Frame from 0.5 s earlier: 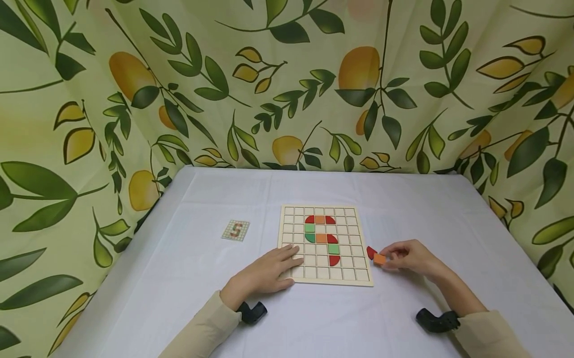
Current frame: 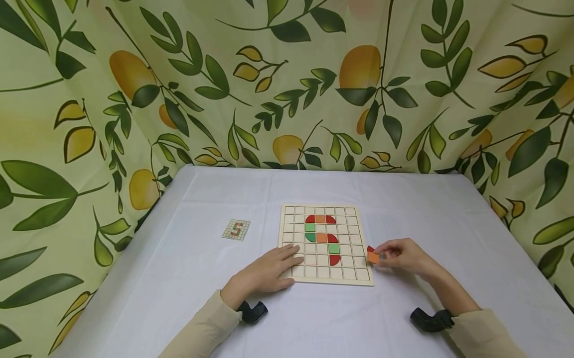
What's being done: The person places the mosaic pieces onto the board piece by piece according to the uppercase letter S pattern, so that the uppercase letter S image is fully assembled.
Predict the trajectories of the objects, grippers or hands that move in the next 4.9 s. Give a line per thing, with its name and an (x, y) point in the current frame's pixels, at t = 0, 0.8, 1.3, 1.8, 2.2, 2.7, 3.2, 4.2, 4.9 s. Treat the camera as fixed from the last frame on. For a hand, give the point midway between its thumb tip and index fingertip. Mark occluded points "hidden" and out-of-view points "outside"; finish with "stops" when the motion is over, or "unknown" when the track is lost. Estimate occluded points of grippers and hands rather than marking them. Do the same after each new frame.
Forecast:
orange square mosaic tile: (373, 258) (359, 258) (351, 258) (345, 259) (340, 259) (334, 260) (330, 260) (324, 259) (324, 260)
right hand: (380, 263) (365, 263) (358, 263) (351, 263) (347, 264) (341, 264) (336, 265) (328, 264) (328, 263)

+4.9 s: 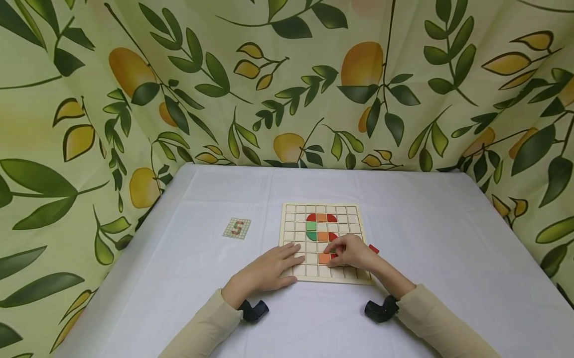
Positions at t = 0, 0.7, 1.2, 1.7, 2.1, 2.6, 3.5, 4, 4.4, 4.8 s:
right hand: (329, 262) (336, 258) (351, 249) (363, 248) (368, 250) (374, 253) (378, 256) stops

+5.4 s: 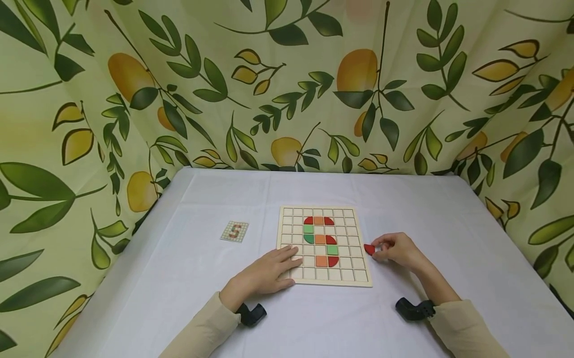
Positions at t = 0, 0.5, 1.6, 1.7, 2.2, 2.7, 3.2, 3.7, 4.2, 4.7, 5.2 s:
red quarter-circle mosaic tile: (370, 249) (363, 247) (345, 252) (343, 253) (336, 255) (331, 256) (325, 257) (317, 259) (314, 260) stops
right hand: (379, 255) (372, 252) (351, 258) (350, 258) (342, 260) (337, 261) (330, 262) (324, 263) (320, 265) stops

